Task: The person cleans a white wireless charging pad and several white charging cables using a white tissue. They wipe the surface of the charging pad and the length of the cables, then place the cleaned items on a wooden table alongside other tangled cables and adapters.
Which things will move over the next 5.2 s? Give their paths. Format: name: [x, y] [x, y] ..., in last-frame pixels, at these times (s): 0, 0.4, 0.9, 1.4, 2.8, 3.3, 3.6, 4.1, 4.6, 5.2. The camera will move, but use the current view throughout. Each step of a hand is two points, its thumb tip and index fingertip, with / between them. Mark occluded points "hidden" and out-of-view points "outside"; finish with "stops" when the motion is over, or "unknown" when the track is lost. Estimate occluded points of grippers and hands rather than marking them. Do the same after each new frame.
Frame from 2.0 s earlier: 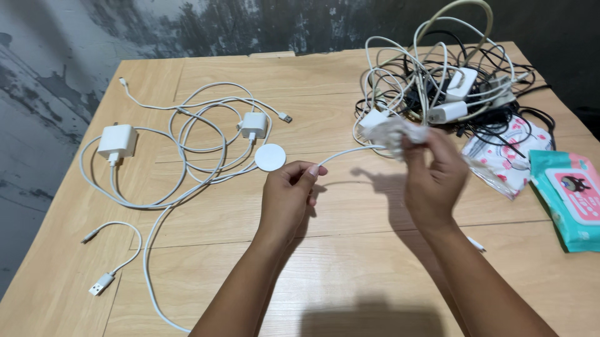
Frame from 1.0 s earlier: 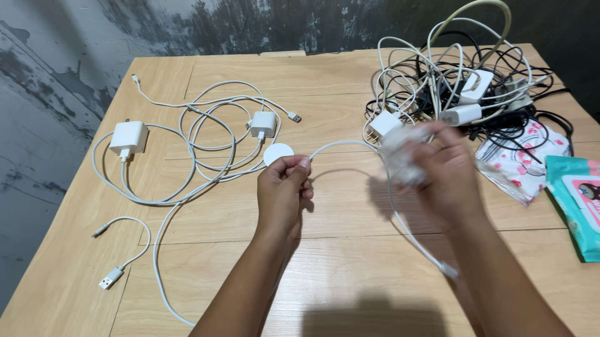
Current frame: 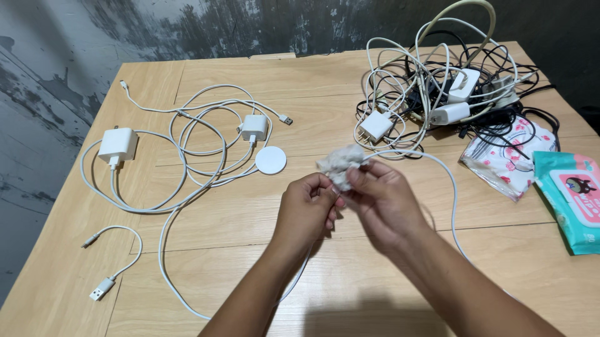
crumpled white tissue: [341, 166] [347, 158] [397, 136] [381, 146] [353, 161] [354, 155] [395, 133] [366, 148] [354, 153] [396, 133]
left hand: [339, 186]/[342, 192] [342, 187]/[345, 193] [345, 191]/[347, 198] [327, 209]/[326, 216] [343, 190]/[349, 199] [348, 192]/[351, 195] [354, 194]/[355, 193] [330, 153]/[331, 158] [347, 169]/[345, 171] [350, 173]/[347, 176]
right hand: [359, 167]/[353, 160] [365, 163]/[362, 152] [394, 142]/[391, 130] [382, 148]/[379, 137] [356, 170]/[352, 156] [374, 157]/[371, 144] [407, 134]/[402, 129] [375, 149]/[371, 138] [371, 153]/[366, 145] [403, 139]/[396, 131]

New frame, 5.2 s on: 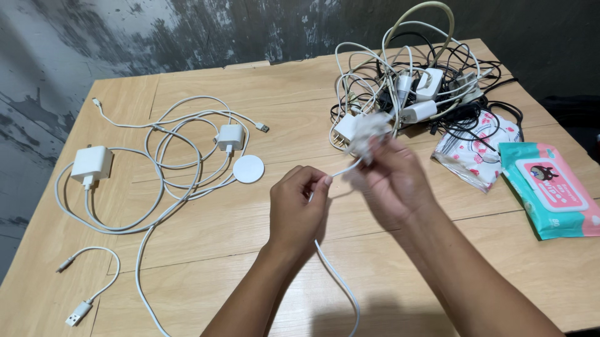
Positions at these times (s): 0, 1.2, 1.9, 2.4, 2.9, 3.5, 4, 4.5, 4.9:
crumpled white tissue: [369, 136] [332, 177] [341, 178] [366, 137] [314, 177] [349, 176] [324, 185] [330, 189] [323, 198]
white wireless charging pad with cable: [248, 168] [247, 172] [257, 172] [244, 168] [287, 175] [243, 173] [241, 177] [245, 174] [241, 179]
left hand: [327, 177]/[325, 180] [323, 188]/[323, 183] [272, 157]/[273, 152] [296, 176]/[295, 176] [271, 175]/[268, 173] [283, 206]/[282, 208] [244, 205]/[246, 204] [310, 202]/[310, 198] [305, 188]/[297, 188]
right hand: [376, 141]/[369, 134] [335, 171]/[328, 173] [338, 174]/[333, 173] [373, 138]/[365, 132] [318, 176]/[320, 177] [353, 167]/[348, 164] [325, 193]/[331, 190] [334, 184]/[335, 185] [331, 175]/[317, 190]

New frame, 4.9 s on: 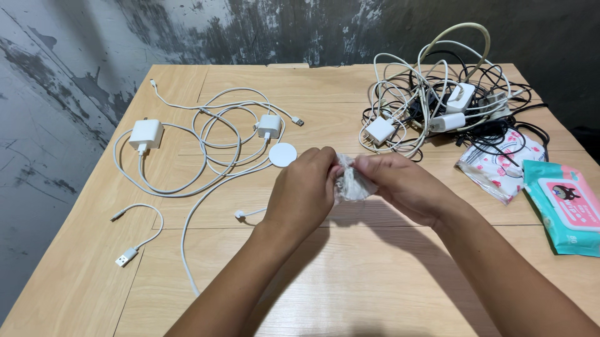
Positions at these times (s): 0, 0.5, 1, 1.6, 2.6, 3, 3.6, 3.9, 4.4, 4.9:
crumpled white tissue: [352, 182] [361, 183] [359, 170] [389, 176] [377, 154] [354, 164] [417, 156] [384, 154] [388, 170] [392, 164]
white wireless charging pad with cable: [283, 154] [282, 147] [285, 152] [286, 149] [282, 158] [282, 158] [325, 185] [370, 198] [372, 209] [368, 161]
left hand: [341, 167]/[333, 168] [312, 170]/[306, 172] [344, 174]/[338, 175] [316, 174]/[309, 163] [367, 152]/[356, 157] [342, 162]/[345, 162] [272, 155]/[278, 154] [308, 158]/[313, 130] [326, 171]/[313, 166] [339, 162]/[335, 167]
right hand: [363, 161]/[348, 174] [367, 177]/[360, 179] [371, 166]/[354, 161] [397, 177]/[391, 171] [389, 153]/[383, 143] [366, 173]/[360, 162] [418, 158]/[415, 150] [392, 160]/[388, 152] [397, 173]/[388, 165] [395, 171]/[392, 163]

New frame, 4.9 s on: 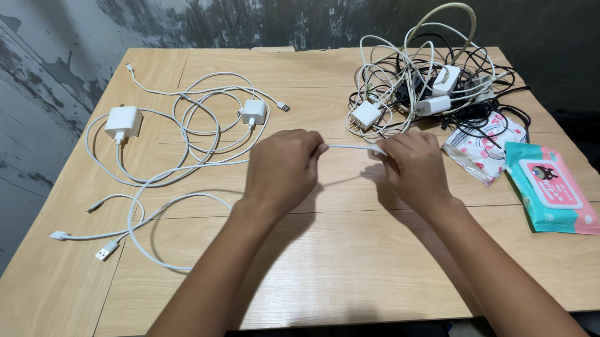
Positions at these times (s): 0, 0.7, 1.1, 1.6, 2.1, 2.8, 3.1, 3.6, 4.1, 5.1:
crumpled white tissue: [377, 150] [351, 182] [353, 193] [395, 162] [395, 162] [395, 162] [395, 162] [395, 162] [395, 162] [378, 155]
white wireless charging pad with cable: [352, 147] [361, 149] [348, 166] [304, 146] [221, 181] [236, 180] [209, 185] [306, 143] [354, 95] [398, 53]
left hand: [321, 148]/[318, 153] [333, 138]/[351, 143] [344, 153]/[353, 144] [315, 151]/[322, 126] [199, 212]/[166, 161] [206, 258]/[211, 238] [257, 231]/[265, 217] [316, 175]/[321, 150] [330, 157]/[329, 120] [309, 154]/[306, 124]
right hand: [378, 156]/[376, 148] [354, 179]/[344, 170] [363, 199]/[356, 193] [323, 211]/[320, 196] [273, 203]/[265, 204] [278, 205]/[267, 201] [289, 191]/[276, 181] [323, 163]/[315, 152] [388, 98]/[385, 94] [373, 138]/[378, 126]

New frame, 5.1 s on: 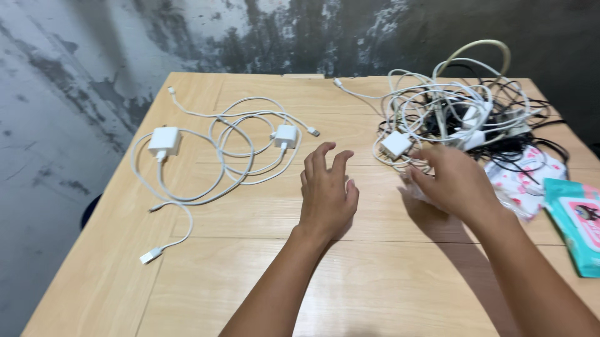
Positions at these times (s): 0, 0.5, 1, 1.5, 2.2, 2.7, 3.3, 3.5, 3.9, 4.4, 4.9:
crumpled white tissue: [415, 185] [415, 192] [407, 193] [431, 181] [388, 194] [387, 198] [404, 188] [393, 193] [402, 186] [399, 191] [404, 187]
short white USB cable: [190, 219] [177, 222] [369, 154] [347, 149] [382, 162] [383, 163] [403, 165] [388, 164] [398, 169] [392, 165] [402, 179]
left hand: [350, 184]/[348, 155] [182, 246]/[165, 235] [358, 179]/[359, 177] [345, 170]/[347, 165] [386, 204]/[375, 185] [385, 208]/[370, 180] [390, 210]/[384, 179] [385, 206]/[378, 176] [385, 204]/[375, 176] [386, 205]/[386, 177] [385, 206]/[385, 195]
right hand: [413, 170]/[417, 157] [406, 203]/[409, 183] [417, 172]/[399, 179] [450, 170]/[429, 165] [392, 194]/[384, 178] [390, 196]/[383, 187] [411, 181]/[421, 157] [398, 191]/[407, 164] [409, 181]/[421, 154] [403, 189]/[412, 159] [412, 182]/[421, 153]

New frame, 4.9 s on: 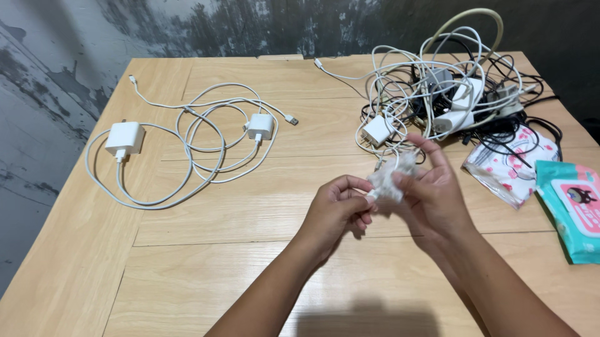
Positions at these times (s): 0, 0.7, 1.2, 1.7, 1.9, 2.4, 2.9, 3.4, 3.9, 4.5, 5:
crumpled white tissue: [391, 178] [380, 183] [396, 176] [396, 175] [401, 169] [407, 166] [404, 170] [394, 179] [409, 165] [394, 175] [390, 178]
short white USB cable: [389, 168] [371, 180] [384, 185] [379, 188] [379, 184] [383, 188] [385, 183] [374, 196] [384, 193] [371, 201] [364, 207]
left hand: [369, 201]/[370, 188] [374, 193]/[371, 196] [373, 198]/[368, 199] [370, 194]/[370, 193] [365, 193]/[365, 190] [367, 194]/[369, 202] [372, 193]/[372, 200] [372, 204]/[368, 203] [373, 208]/[372, 210] stops
right hand: [398, 174]/[409, 140] [381, 184]/[404, 139] [398, 176]/[421, 134] [392, 179]/[421, 132] [400, 171]/[433, 126] [409, 168]/[430, 129] [402, 172]/[441, 128] [395, 181]/[428, 132] [413, 169]/[449, 124] [396, 180]/[423, 133] [398, 178]/[421, 133]

